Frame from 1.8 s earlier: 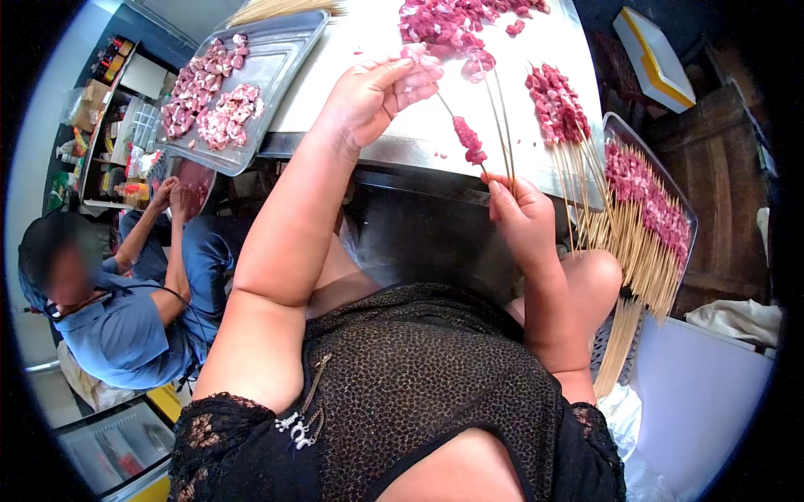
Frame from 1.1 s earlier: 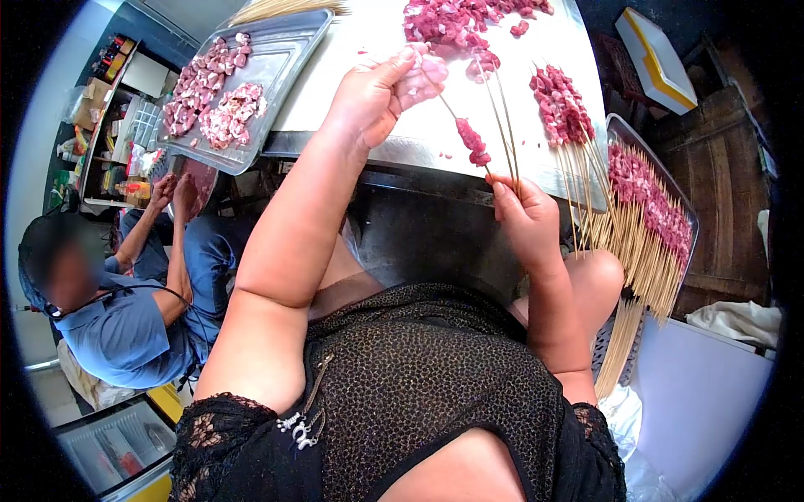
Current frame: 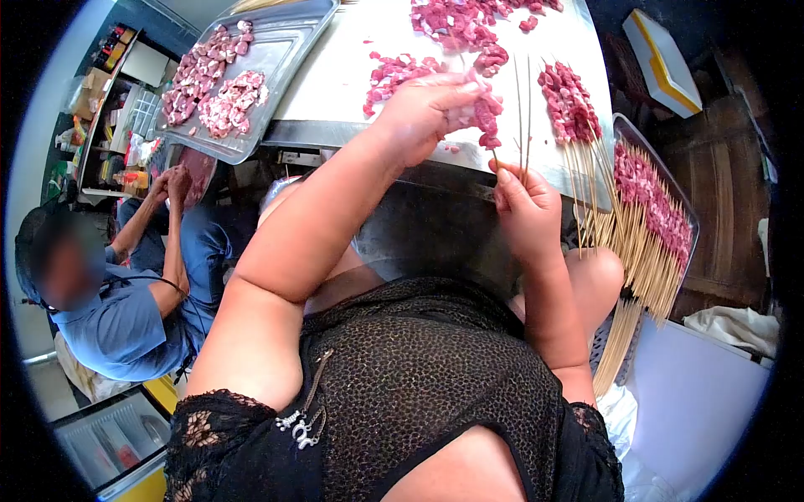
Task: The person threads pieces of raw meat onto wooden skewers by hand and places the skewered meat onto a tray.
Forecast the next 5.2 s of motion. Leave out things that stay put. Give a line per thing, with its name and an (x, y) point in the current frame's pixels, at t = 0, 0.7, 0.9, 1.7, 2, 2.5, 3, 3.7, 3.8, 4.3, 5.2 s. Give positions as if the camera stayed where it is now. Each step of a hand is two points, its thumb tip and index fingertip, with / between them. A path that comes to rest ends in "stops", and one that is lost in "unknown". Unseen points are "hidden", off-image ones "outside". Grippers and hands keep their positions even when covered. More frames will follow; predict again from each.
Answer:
wooden skewer with meat: (485, 123) (504, 113) (482, 120) (473, 123) (473, 122) (479, 116) (471, 99) (485, 91) (501, 89) (573, 123) hidden
wooden skewer with meat: (520, 117) (542, 116) (520, 118) (508, 124) (508, 121) (514, 120) (510, 114) (533, 106) (553, 111) (629, 88) (491, 110)
bare wooden skewer: (529, 118) (551, 117) (529, 118) (516, 122) (518, 119) (524, 117) (518, 112) (540, 107) (560, 112) (633, 91) (526, 113)
piece of raw meat: (475, 82) (491, 82) (466, 90) (455, 98) (455, 97) (464, 91) hidden hidden hidden hidden hidden
piece of raw meat: hidden (372, 57) (381, 35) (421, 37) (423, 41) (457, 61) (455, 58) (461, 48) (479, 46) hidden hidden
piece of raw meat: hidden hidden hidden hidden hidden hidden hidden hidden hidden (396, 36) (428, 34)
left hand: (470, 84)/(485, 88) (375, 70)/(367, 67) (381, 44)/(388, 41) (415, 36)/(435, 39) (417, 39)/(438, 43) (448, 56)/(466, 56) (449, 50)/(476, 62) (400, 13)/(463, 26) (389, 7)/(438, 18) (401, 39)/(397, 38) (420, 34)/(436, 36)
right hand: (500, 173)/(489, 166) (519, 168)/(508, 157) (506, 172)/(495, 164) (499, 176)/(490, 169) (500, 175)/(490, 168) (502, 169)/(492, 162) (502, 172)/(497, 157) (516, 174)/(509, 158) (536, 180)/(530, 161) (612, 164)/(603, 153) (516, 160)/(515, 148)

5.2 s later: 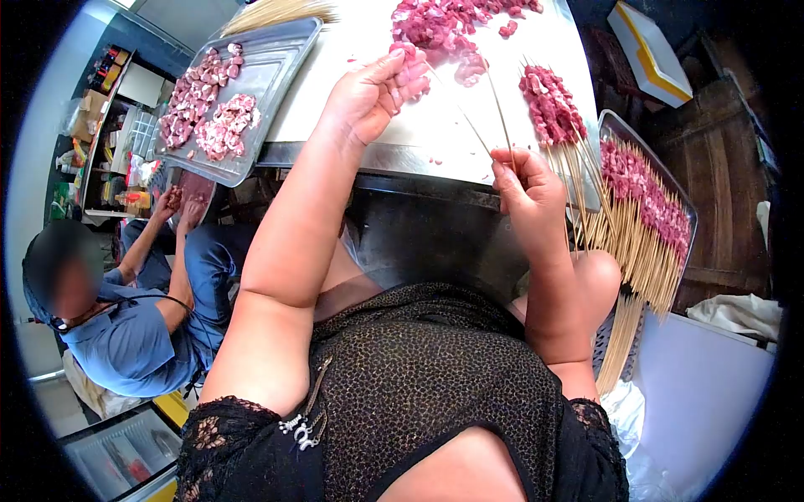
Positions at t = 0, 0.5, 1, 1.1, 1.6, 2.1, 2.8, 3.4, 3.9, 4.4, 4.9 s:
piece of raw meat: (404, 51) (418, 68) (413, 64) (405, 58) (416, 60) (415, 58) (410, 61) (432, 73) (403, 51) (412, 57) (426, 70)
left hand: (396, 53)/(412, 52) (411, 70)/(421, 69) (400, 62)/(419, 68) (389, 54)/(413, 59) (402, 57)/(423, 62) (407, 59)/(425, 60) (412, 62)/(424, 65) (434, 72)/(464, 77) (400, 49)/(418, 49) (407, 54)/(423, 55) (424, 67)/(439, 75)

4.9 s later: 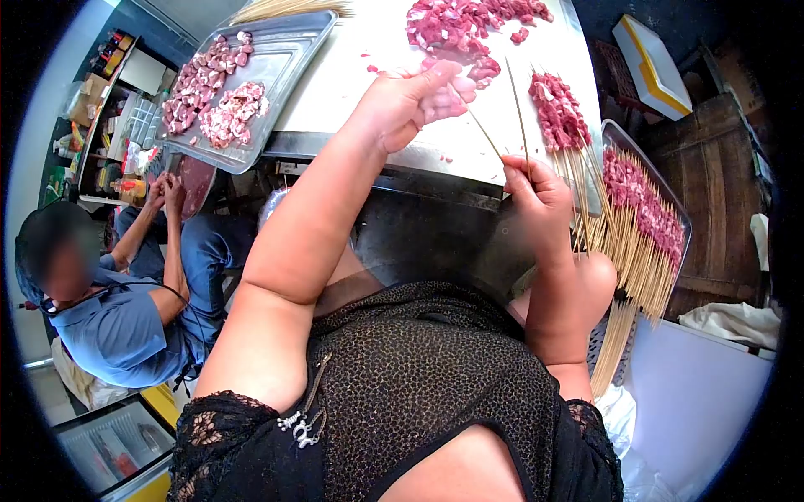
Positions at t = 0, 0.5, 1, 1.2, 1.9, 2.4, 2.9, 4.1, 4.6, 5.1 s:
piece of raw meat: (446, 69) (466, 84) (440, 65) (429, 54) (438, 60) (448, 71) (459, 82) (429, 58) (443, 64) (449, 87)
left hand: (445, 66)/(458, 74) (458, 81)/(469, 74) (438, 65)/(451, 67) (428, 59)/(440, 57) (436, 61)/(452, 64) (443, 69)/(459, 76) (454, 75)/(470, 86) (407, 46)/(443, 53) (433, 63)/(456, 63) (442, 80)/(457, 82)
right hand: (510, 171)/(506, 161) (508, 166)/(502, 156) (504, 169)/(499, 157) (504, 172)/(500, 159) (502, 170)/(501, 161) (510, 171)/(507, 159) (501, 171)/(497, 161) (496, 169)/(490, 158) (497, 168)/(492, 159) (486, 172)/(479, 161)

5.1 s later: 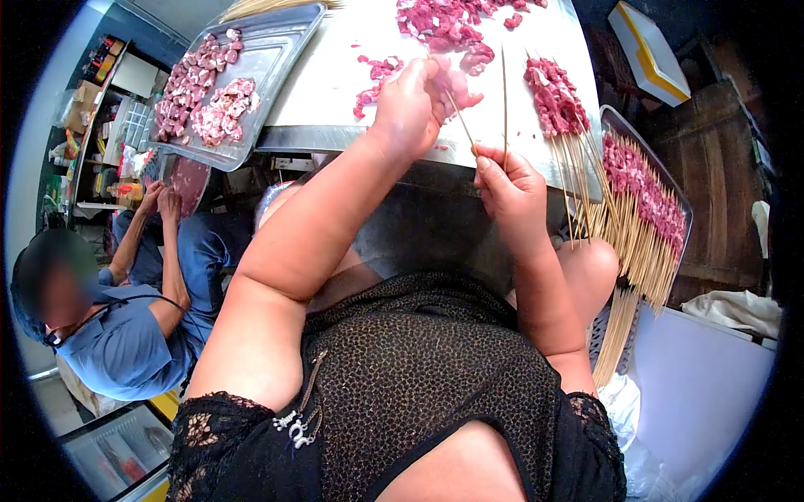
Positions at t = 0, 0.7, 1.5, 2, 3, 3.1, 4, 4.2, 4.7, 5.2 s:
wooden skewer with meat: (459, 113) (515, 97) (496, 115) (487, 128) (482, 123) (480, 124) (471, 127) (471, 126) (466, 126) (481, 120)
bare wooden skewer: (505, 113) (553, 131) (537, 142) (531, 158) (526, 148) (524, 149) (517, 151) (517, 150) (514, 152) (525, 143)
piece of raw meat: (441, 73) (512, 73) (488, 92) (480, 111) (472, 104) (471, 107) (464, 115) (465, 115) (459, 112) (473, 101)
piece of raw meat: hidden (439, 28) (438, 48) (430, 38) (432, 42) (429, 42) (412, 29) (418, 37) (422, 37) (411, 28)
left hand: (434, 66)/(450, 67) (443, 23)/(452, 26) (433, 43)/(435, 28) (422, 45)/(428, 28) (421, 37)/(444, 44) (420, 39)/(443, 44) (399, 28)/(425, 32) (421, 44)/(434, 38) (431, 50)/(442, 38) (407, 28)/(431, 28)
right hand: (483, 160)/(475, 149) (525, 155)/(516, 142) (517, 167)/(506, 157) (509, 184)/(502, 175) (508, 177)/(499, 168) (508, 178)/(500, 169) (505, 183)/(500, 173) (506, 182)/(501, 174) (497, 181)/(490, 172) (504, 172)/(493, 163)

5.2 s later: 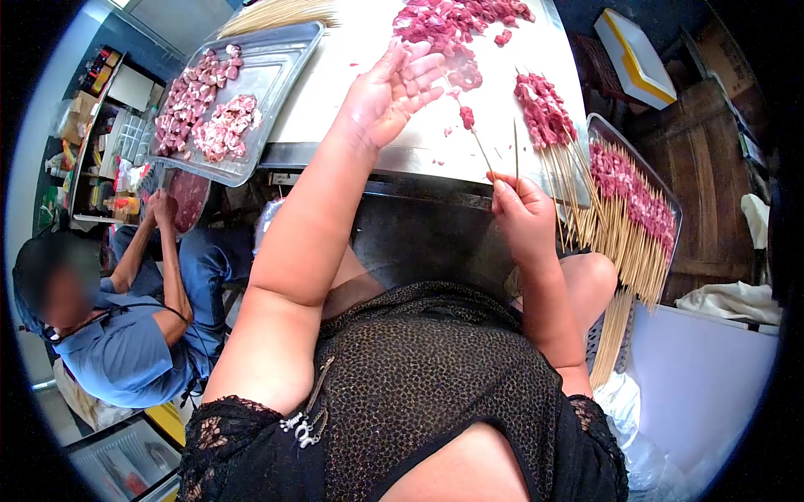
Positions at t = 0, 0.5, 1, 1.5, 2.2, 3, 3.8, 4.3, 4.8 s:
wooden skewer with meat: (475, 136) (463, 139) (464, 129) (483, 119) (479, 127) (451, 133) (460, 133) stops
bare wooden skewer: (516, 156) (505, 158) (503, 149) (523, 146) (521, 149) (499, 156) stops
piece of raw meat: (467, 118) (454, 124) (456, 109) (475, 101) (473, 112) (446, 125) (454, 123) stops
piece of raw meat: (410, 50) (417, 57) (441, 80) (466, 81) (463, 92) (432, 105) (439, 104) stops
piece of raw meat: hidden hidden hidden hidden (391, 79) (398, 56) (400, 52) (404, 56) (411, 66)
left hand: (406, 50)/(427, 50) (411, 56)/(433, 54) (434, 69)/(454, 72) (424, 74)/(433, 69) (385, 83)/(388, 85) (396, 57)/(411, 58) (397, 55)/(411, 53) (407, 61)/(416, 54) (419, 64)/(424, 55)

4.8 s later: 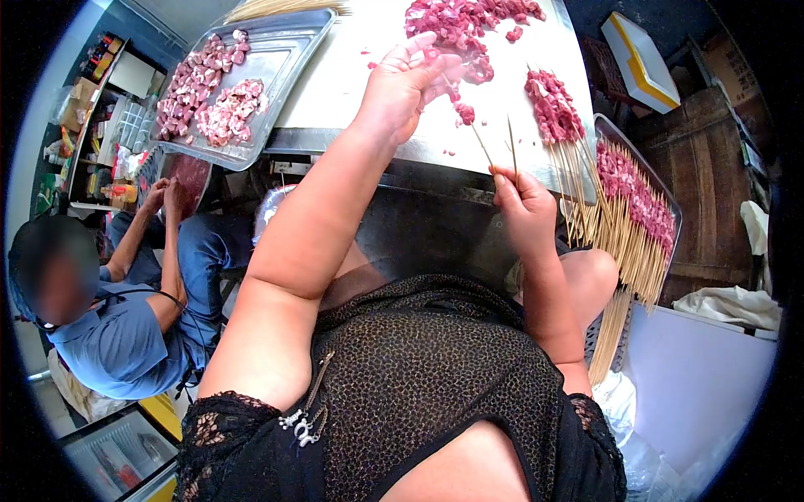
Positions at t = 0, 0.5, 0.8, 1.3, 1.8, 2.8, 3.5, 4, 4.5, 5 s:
wooden skewer with meat: (472, 125) (474, 125) (473, 122) (464, 120) (448, 110) (494, 112) (471, 124) stops
bare wooden skewer: (514, 151) (518, 152) (517, 150) (510, 141) (487, 138) (531, 146) (512, 149) (504, 150) (507, 152) (507, 145)
piece of raw meat: (466, 114) (469, 115) (468, 111) (458, 105) (470, 107) (494, 113) (474, 127) (465, 130) (467, 131) (468, 124)
piece of raw meat: (455, 95) (455, 96) (455, 93) (447, 84) (461, 87) (488, 93) (461, 105) (451, 110) (452, 111) (454, 105)
piece of raw meat: (428, 55) (432, 51) (432, 51) (431, 52) (430, 68) (482, 75) (452, 88) (441, 92) (441, 93) (443, 87)
piece of raw meat: hidden hidden hidden hidden hidden hidden (400, 40) (402, 37) (405, 37) (416, 45)
left hand: (437, 53)/(441, 45) (424, 49)/(444, 50) (423, 46)/(444, 52) (426, 49)/(447, 55) (432, 69)/(440, 62) (414, 96)/(398, 93) (399, 45)/(408, 44) (396, 38)/(414, 38) (399, 40)/(415, 39) (413, 44)/(430, 46)
right hand: (500, 179)/(495, 169) (503, 180)/(499, 169) (503, 176)/(496, 167) (492, 171)/(481, 163) (480, 169)/(474, 154) (509, 167)/(501, 152) (496, 178)/(487, 165) (491, 182)/(484, 166) (493, 181)/(489, 167) (494, 174)/(487, 162)

